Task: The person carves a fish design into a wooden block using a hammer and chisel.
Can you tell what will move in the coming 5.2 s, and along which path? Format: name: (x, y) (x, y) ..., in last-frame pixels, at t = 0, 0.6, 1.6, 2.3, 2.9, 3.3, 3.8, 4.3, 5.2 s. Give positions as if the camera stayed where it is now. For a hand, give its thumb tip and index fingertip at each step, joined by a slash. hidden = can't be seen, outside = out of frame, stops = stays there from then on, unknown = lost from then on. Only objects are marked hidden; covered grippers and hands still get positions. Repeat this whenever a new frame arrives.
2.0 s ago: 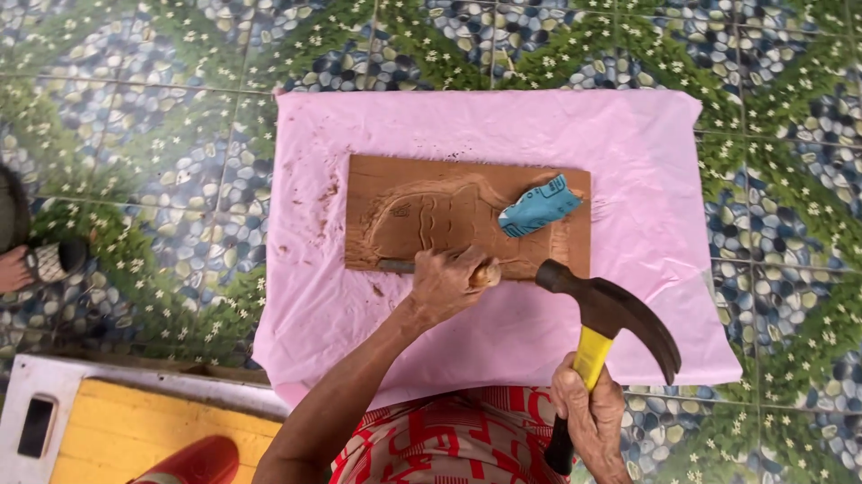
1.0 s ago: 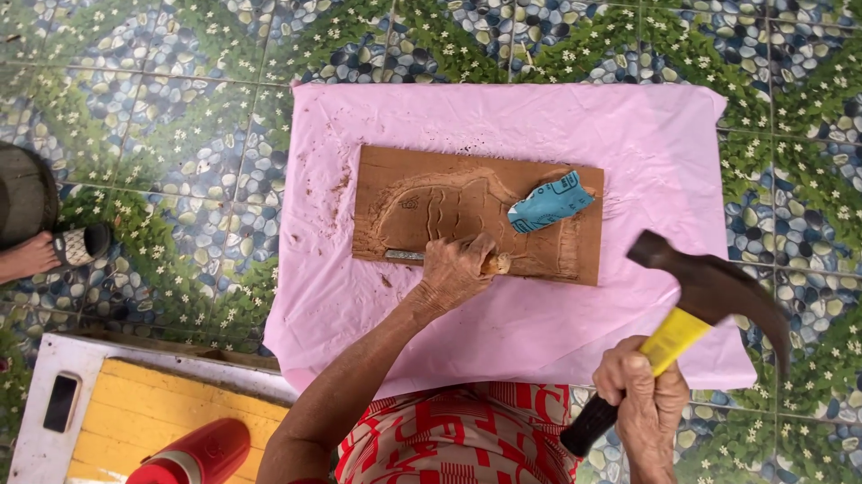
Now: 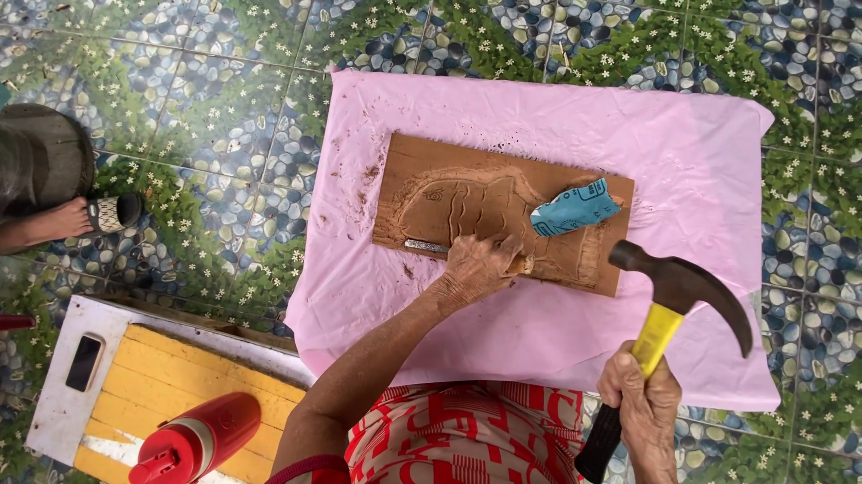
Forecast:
claw hammer with yellow and black handle: (656, 336) (670, 336) (671, 323) stops
chisel with wooden handle: (467, 255) (375, 203) (350, 243) (350, 243) (347, 248) (348, 259) (344, 261) (366, 185) (352, 158)
wooden block with fish carving: (502, 214) (502, 214) (502, 214) (502, 214) (502, 214) (502, 214) (500, 216) (496, 210) (476, 229)
blue piece of sandpaper: (575, 207) (575, 207) (575, 207) (653, 194) (646, 205) stops
left hand: (522, 250)/(512, 247) (419, 184)/(417, 177) (388, 223)/(373, 215) (388, 222)/(372, 216) (387, 231)/(371, 218) (380, 245)/(374, 233) (369, 252)/(372, 233) (401, 183)/(402, 153) (388, 174)/(386, 156)
right hand: (619, 356)/(616, 364) (651, 355)/(682, 347) (641, 264)/(667, 241) (672, 201)/(675, 185) (566, 230)/(579, 173) (524, 220)/(530, 156) (503, 186)/(516, 159) (504, 235)/(526, 188) (527, 312)/(529, 229)

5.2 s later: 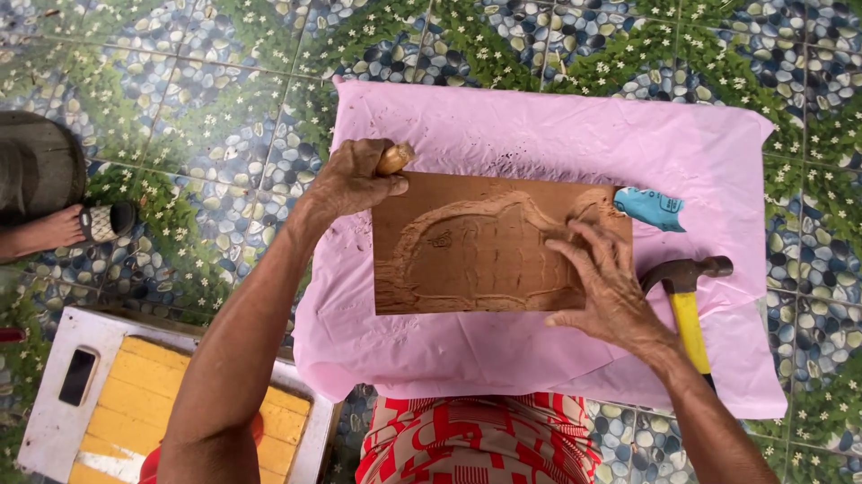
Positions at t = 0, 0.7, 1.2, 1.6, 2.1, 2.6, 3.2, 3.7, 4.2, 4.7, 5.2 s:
chisel with wooden handle: (366, 171) (359, 188) (352, 220) (290, 225) (337, 225) (389, 222) (436, 181) (455, 181) (453, 200) (484, 192) (472, 182)
wooden block with fish carving: (501, 243) (523, 237) (527, 229) (519, 213) (536, 218) (586, 262) (600, 257) (600, 257) (592, 273) (611, 239) (604, 257)
left hand: (403, 186)/(400, 168) (374, 210)/(396, 179) (374, 229)/(375, 214) (325, 200)/(316, 198) (353, 221)/(363, 214) (396, 229)/(408, 215) (459, 182)/(456, 169) (481, 179)/(474, 175) (479, 196)/(473, 198) (512, 188)/(499, 191) (505, 180)/(492, 182)
right hand: (543, 323)/(546, 241) (572, 228)/(590, 206) (546, 229)/(571, 199) (548, 198)/(566, 176) (538, 209)/(577, 193) (605, 269)/(651, 270) (612, 270)/(659, 250) (608, 273)/(654, 249) (605, 300)/(638, 279) (637, 246)/(653, 207) (638, 230)/(650, 231)

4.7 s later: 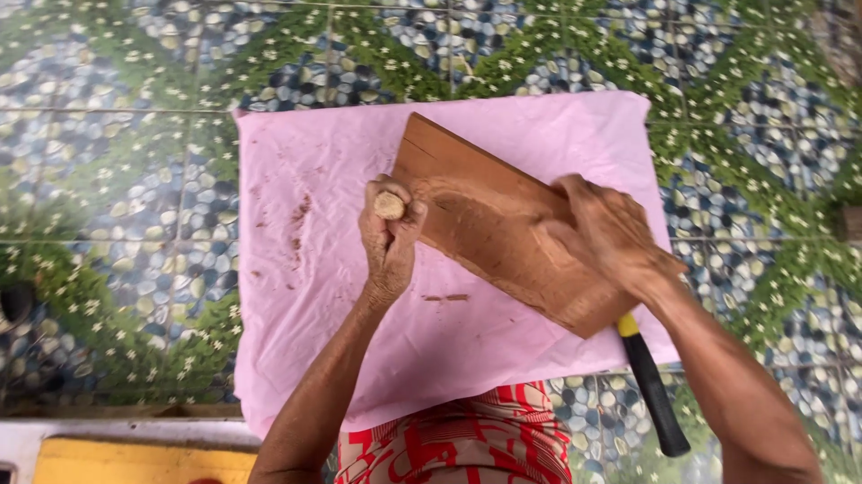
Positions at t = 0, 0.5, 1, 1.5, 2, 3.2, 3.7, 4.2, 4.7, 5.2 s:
chisel with wooden handle: (393, 208) (376, 202) (402, 265) (435, 335) (434, 291) (484, 255) (448, 277) (337, 308) (346, 278) (370, 261)
wooden block with fish carving: (525, 229) (524, 246) (460, 294) (444, 281) (425, 250) (455, 225) stops
blue piece of sandpaper: (568, 217) (568, 217) (568, 217) (568, 217) (568, 217) (572, 176) (636, 151) (411, 243) (488, 187) (571, 176)
left hand: (419, 200)/(408, 205) (407, 195)/(396, 199) (430, 268)/(420, 262) (485, 357)/(481, 335) (467, 296)/(486, 278) (523, 261)/(523, 261) (495, 269)/(488, 261) (384, 298)/(372, 277) (380, 279)/(366, 252) (402, 269)/(407, 252)
right hand: (549, 231)/(556, 193) (547, 216)/(559, 214) (497, 246)/(499, 252) (453, 229)/(461, 228) (422, 192)/(430, 197) (573, 187)/(574, 158) (652, 161)/(661, 148) (436, 232)/(422, 204) (508, 193)/(507, 186) (579, 182)/(592, 161)

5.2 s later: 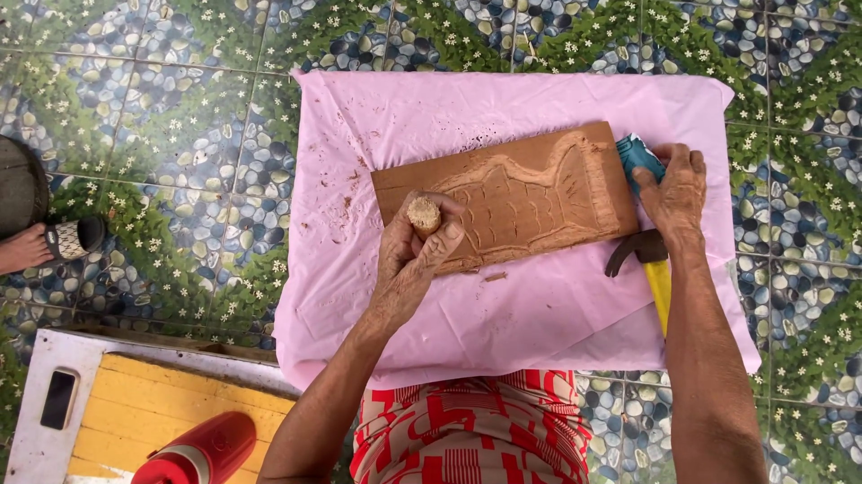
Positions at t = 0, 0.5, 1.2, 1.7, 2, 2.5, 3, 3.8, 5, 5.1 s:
claw hammer with yellow and black handle: (660, 293) (660, 293) (664, 299) (715, 311) (671, 236) (650, 224) (657, 238) (593, 280) (586, 260) (591, 260)
chisel with wooden handle: (423, 218) (415, 218) (422, 229) (356, 292) (366, 286) (383, 214) (418, 179) (485, 190) stops
wooden block with fish carving: (504, 202) (504, 202) (504, 202) (504, 202) (504, 203) (510, 195) (531, 193) (538, 194) stops
blue piece of sandpaper: (638, 161) (689, 168) stops
left hand: (454, 228)/(460, 214) (445, 219)/(439, 222) (452, 238)/(442, 228) (420, 279)/(382, 234) (426, 281)/(392, 249) (413, 228)/(399, 232) (452, 189)/(435, 184) (519, 199)/(506, 192) (514, 205)/(509, 176) (510, 203)/(505, 166)
right hand: (641, 174)/(660, 153) (661, 198)/(704, 173) (657, 329)/(688, 315) (662, 329)/(673, 331) (637, 264)/(647, 242) (627, 258)/(633, 243) (626, 261)/(635, 257) (578, 306)/(572, 300) (579, 315)/(572, 296) (576, 308)/(567, 292)

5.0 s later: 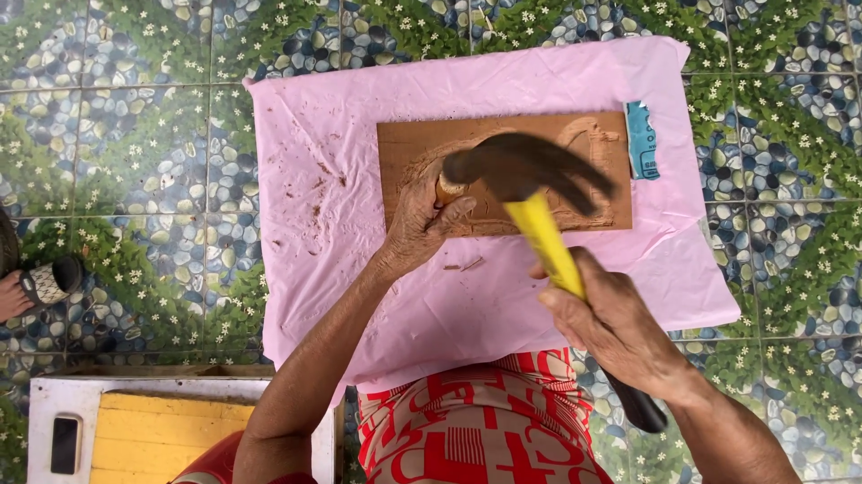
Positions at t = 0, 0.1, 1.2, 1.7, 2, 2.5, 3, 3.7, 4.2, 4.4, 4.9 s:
claw hammer with yellow and black handle: (545, 245) (550, 245) (549, 257) (638, 287) (629, 303) (603, 319) (614, 311) (634, 297) (600, 296) (656, 286) (602, 289)
chisel with wooden handle: (447, 188) (441, 188) (448, 196) (483, 239) (482, 238) (479, 235) (481, 236) (479, 234) (479, 231) stops
left hand: (475, 195)/(466, 166) (470, 194)/(460, 157) (476, 191)/(469, 176) (540, 227)/(511, 239) (539, 227)/(521, 228) (534, 239)/(525, 226) (538, 253)/(524, 217) (531, 251)/(521, 211) (535, 239)/(518, 211) (535, 228)/(519, 202) (533, 226)/(515, 197)
right hand: (549, 298)/(541, 279) (545, 292)/(536, 276) (548, 306)/(529, 280) (613, 322)/(601, 306) (609, 334)/(598, 318) (592, 346)/(578, 339) (598, 338)/(588, 338) (608, 323)/(597, 329) (596, 318)/(588, 326) (620, 311)/(610, 325) (597, 315)/(593, 320)

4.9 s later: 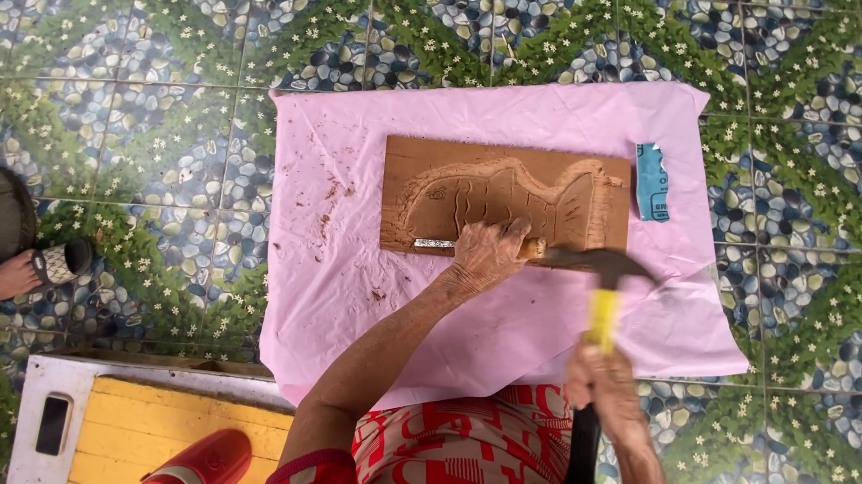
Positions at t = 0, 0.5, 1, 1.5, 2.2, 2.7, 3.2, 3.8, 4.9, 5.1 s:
claw hammer with yellow and black handle: (602, 320) (596, 315) (618, 303) (658, 304) (622, 306) (586, 333) (591, 319) (634, 308) (612, 258) (625, 260)
chisel with wooden handle: (480, 246) (469, 246) (468, 245) (467, 247) (460, 246) (460, 249) (456, 248) (456, 249) (365, 199) (375, 204)
left hand: (537, 251)/(521, 220) (510, 248)/(510, 218) (527, 249)/(516, 217) (523, 254)/(513, 217) (517, 251)/(507, 221) (524, 253)/(502, 239) (514, 261)/(500, 225) (525, 259)/(501, 221) (389, 202)/(362, 215) (398, 210)/(369, 213)
right hand: (596, 346)/(591, 351) (595, 336)/(580, 347) (610, 328)/(589, 335) (625, 327)/(604, 334) (610, 334)/(592, 342) (577, 356)/(572, 370) (586, 342)/(573, 354) (609, 330)/(590, 337) (593, 280)/(602, 278) (595, 276)/(601, 275)

